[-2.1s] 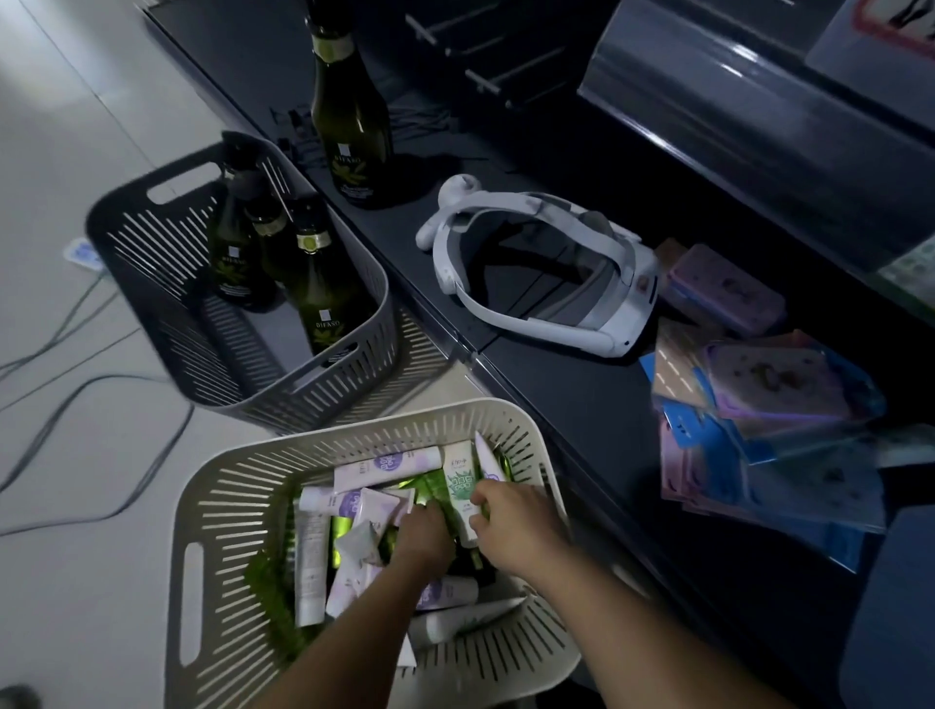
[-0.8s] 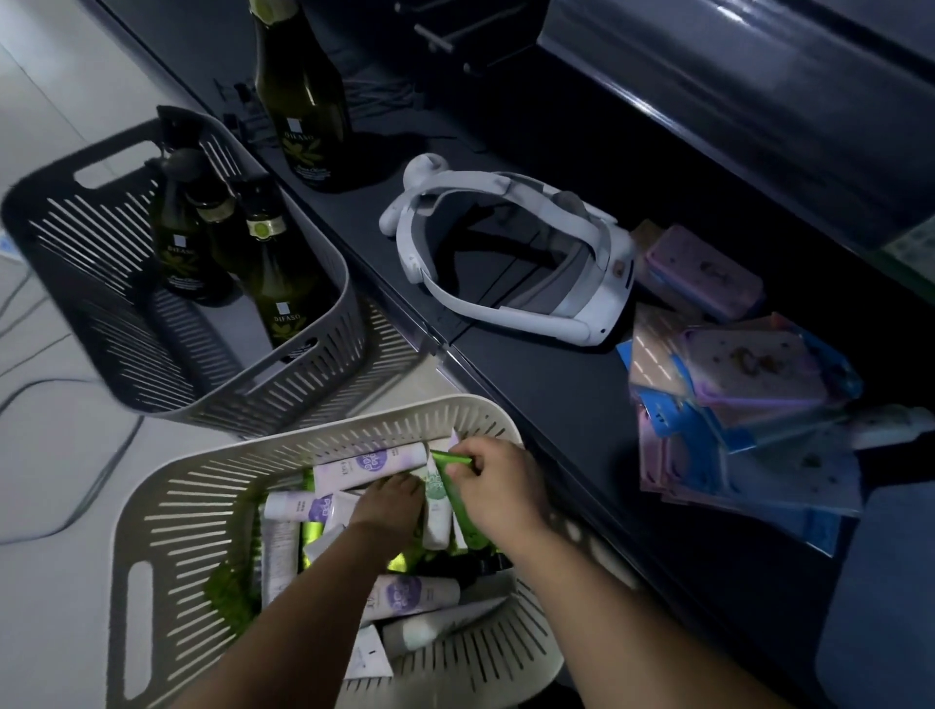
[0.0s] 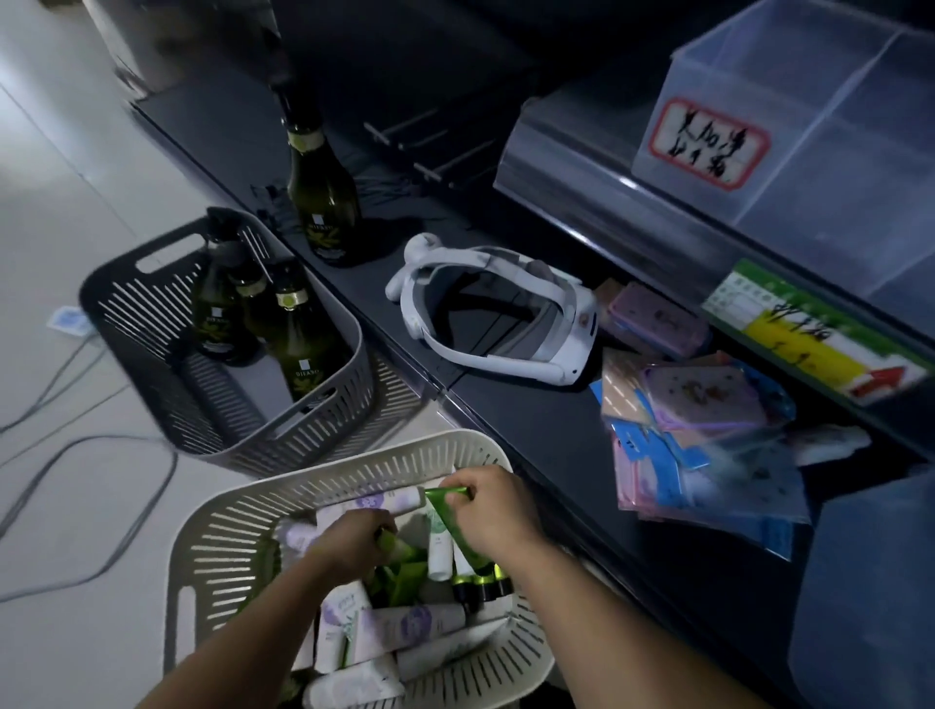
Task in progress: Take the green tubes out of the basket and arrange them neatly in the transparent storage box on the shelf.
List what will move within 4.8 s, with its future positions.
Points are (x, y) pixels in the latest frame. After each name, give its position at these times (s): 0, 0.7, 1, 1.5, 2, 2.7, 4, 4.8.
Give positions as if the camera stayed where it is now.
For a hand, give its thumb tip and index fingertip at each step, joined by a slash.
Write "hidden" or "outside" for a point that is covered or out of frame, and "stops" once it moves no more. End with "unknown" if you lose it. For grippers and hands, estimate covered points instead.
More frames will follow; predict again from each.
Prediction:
green tube with black cap: (456, 529) (525, 580) (808, 686) hidden hidden hidden hidden hidden
green tube with black cap: (397, 548) (462, 519) (661, 528) hidden hidden outside outside outside
left hand: (392, 549)/(396, 534) (465, 470)/(459, 503) (716, 462)/(729, 496) unknown
right hand: (450, 489)/(438, 478) (539, 518)/(554, 547) (869, 574)/outside unknown

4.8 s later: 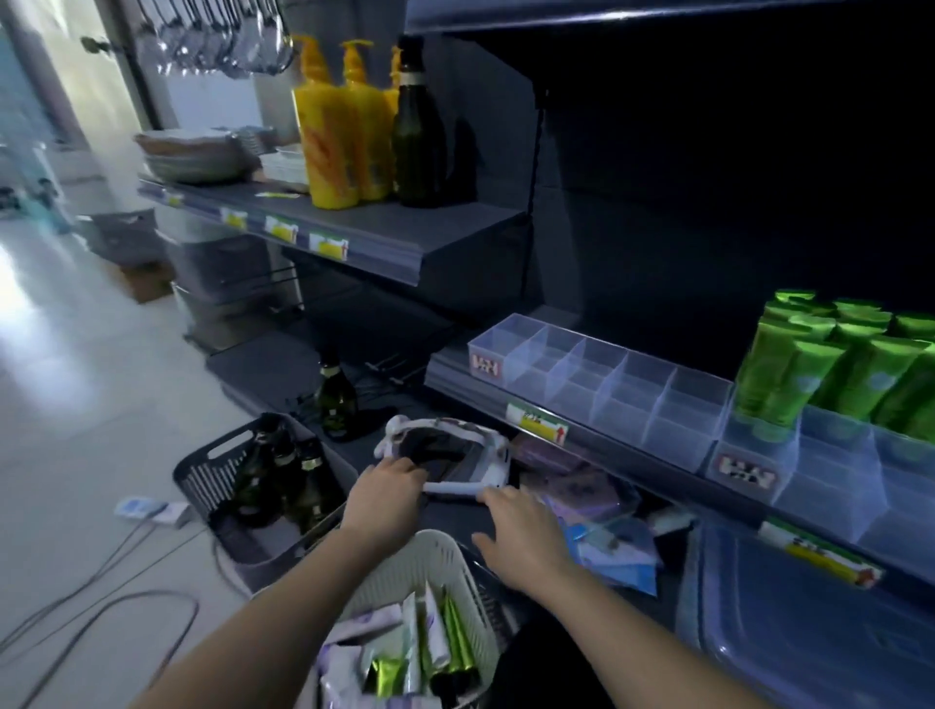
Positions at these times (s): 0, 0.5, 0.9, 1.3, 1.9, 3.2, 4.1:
green tube with black cap: hidden (391, 668) (391, 668) (404, 641) (423, 600) (423, 573) (468, 534)
green tube with black cap: hidden hidden hidden hidden hidden (392, 642) (414, 545)
left hand: (418, 488)/(422, 478) (379, 594)/(377, 583) (375, 629)/(378, 627) (394, 679)/(396, 652) (411, 572)/(408, 560) (390, 621)/(382, 632) (439, 479)/(401, 491)
right hand: (472, 526)/(478, 492) (433, 587)/(435, 567) (424, 612)/(431, 594) (423, 618)/(427, 604) (416, 586)/(419, 579) (423, 541)/(422, 534) (473, 487)/(481, 501)

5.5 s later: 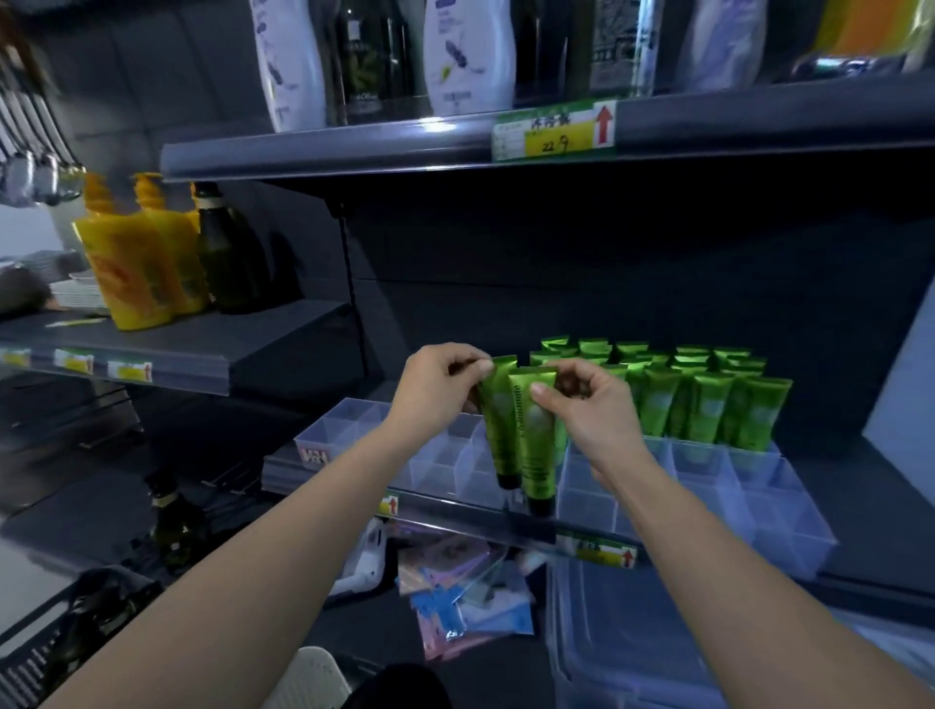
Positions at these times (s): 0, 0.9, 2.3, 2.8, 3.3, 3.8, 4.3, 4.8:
green tube with black cap: (536, 439) (618, 406) hidden (609, 426) stops
green tube with black cap: (501, 421) (594, 404) hidden (590, 424) stops
left hand: (485, 361)/(492, 367) (605, 357)/(604, 358) (513, 373)/(516, 365) (266, 575)/(272, 583) outside outside outside outside
right hand: (528, 387)/(536, 371) (631, 373)/(632, 362) (534, 387)/(541, 361) (313, 581)/(315, 556) (270, 698)/(275, 683) outside (324, 696)/(316, 701) (320, 708)/outside

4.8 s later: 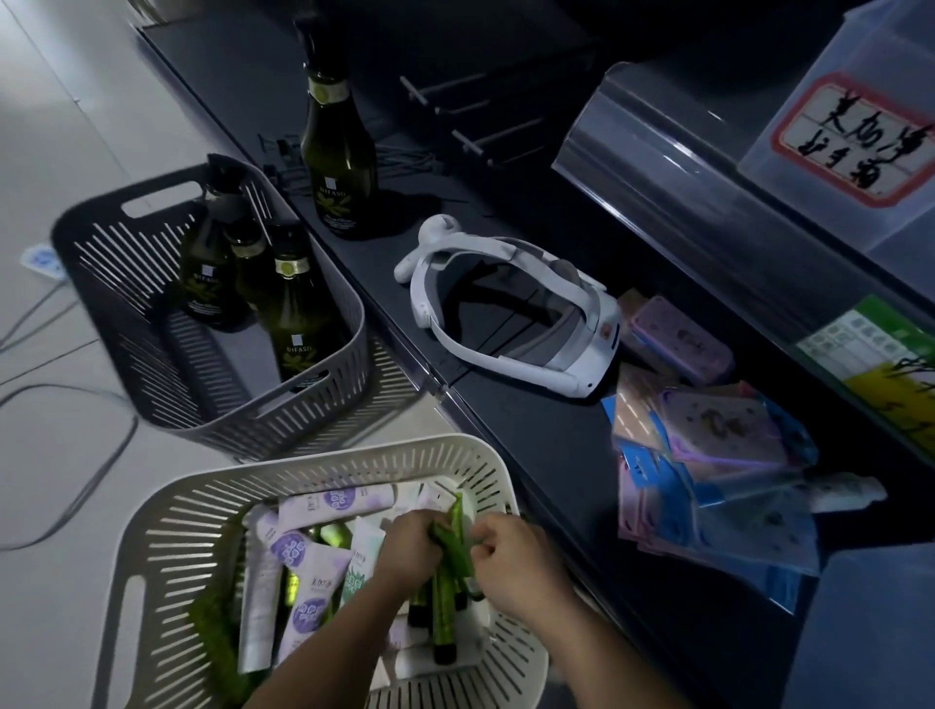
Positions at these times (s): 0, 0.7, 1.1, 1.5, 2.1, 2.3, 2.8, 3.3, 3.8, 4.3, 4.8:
green tube with black cap: (456, 556) (473, 536) (547, 522) outside hidden hidden hidden hidden hidden hidden hidden
green tube with black cap: (443, 607) (448, 571) (474, 557) outside hidden hidden hidden hidden hidden hidden hidden
left hand: (428, 548)/(452, 537) (435, 515)/(454, 496) (463, 460)/(484, 442) (847, 506)/outside unknown
right hand: (481, 541)/(464, 536) (483, 484)/(477, 478) (563, 425)/(535, 445) outside unknown

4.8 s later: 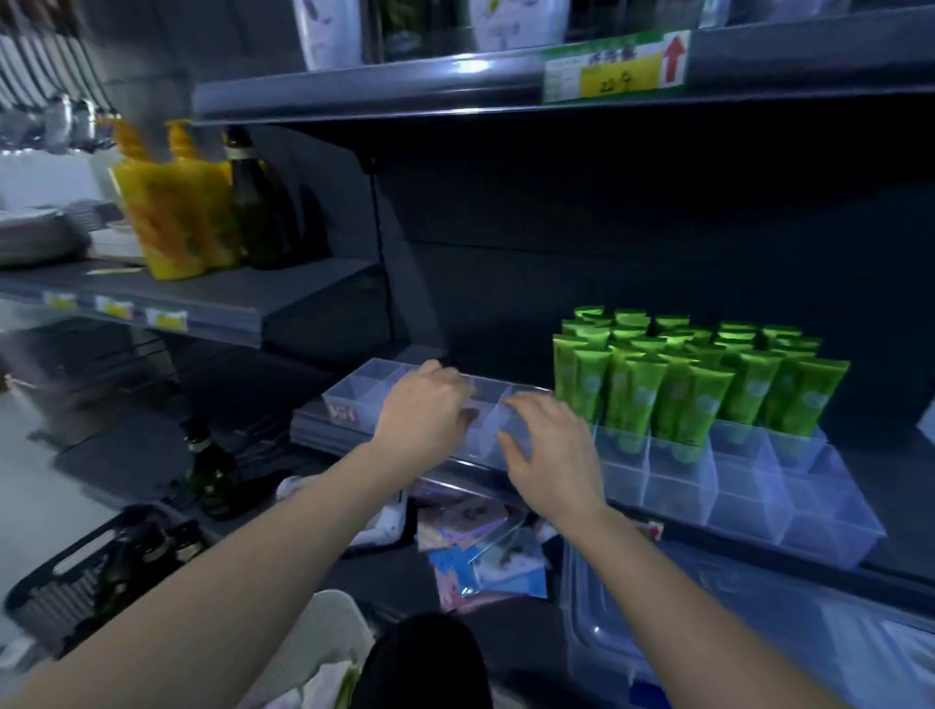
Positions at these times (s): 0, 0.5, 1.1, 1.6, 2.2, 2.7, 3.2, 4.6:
green tube with black cap: hidden outside outside outside (363, 706) (358, 660) (358, 666) (368, 660)
left hand: (470, 409)/(463, 404) (293, 569)/(297, 553) outside outside outside outside (355, 703)/outside (362, 706)/outside
right hand: (504, 435)/(507, 403) (343, 573)/(349, 541) (313, 654)/(310, 641) (324, 686)/(332, 675) (324, 667)/(339, 671) (318, 609)/(327, 608) (321, 609)/(326, 611) (335, 593)/(344, 595)

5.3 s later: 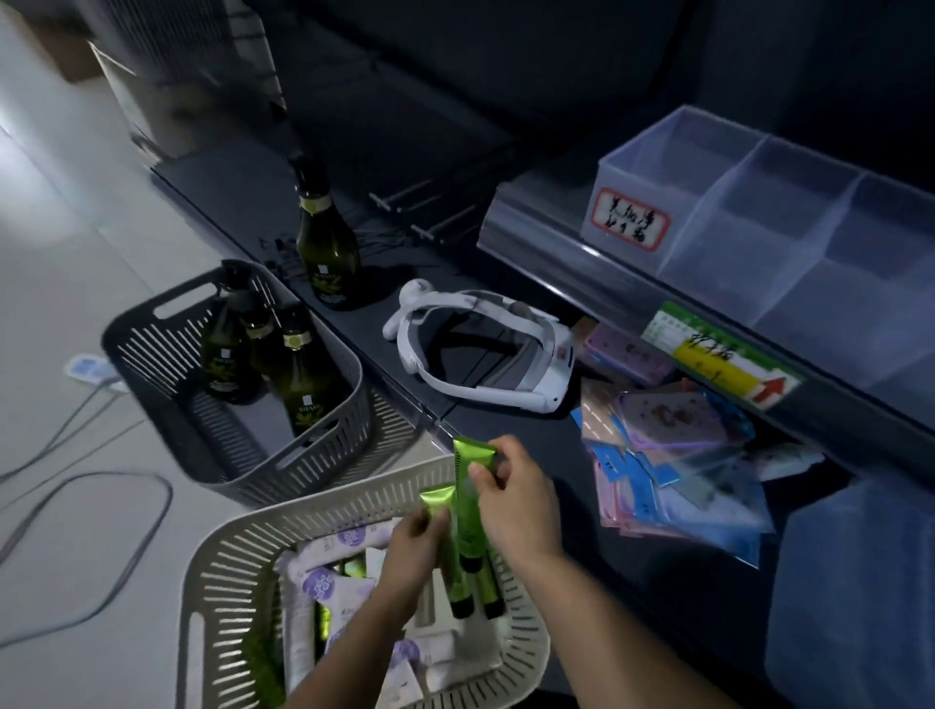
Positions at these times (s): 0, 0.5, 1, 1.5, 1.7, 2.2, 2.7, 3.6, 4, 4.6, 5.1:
green tube with black cap: (470, 501) (640, 509) outside hidden hidden hidden hidden outside outside outside outside
green tube with black cap: (450, 551) (582, 532) hidden hidden hidden hidden hidden hidden hidden hidden hidden
left hand: (443, 512)/(454, 520) (577, 455)/(557, 455) outside unknown
right hand: (473, 456)/(477, 455) (671, 463)/(706, 470) unknown

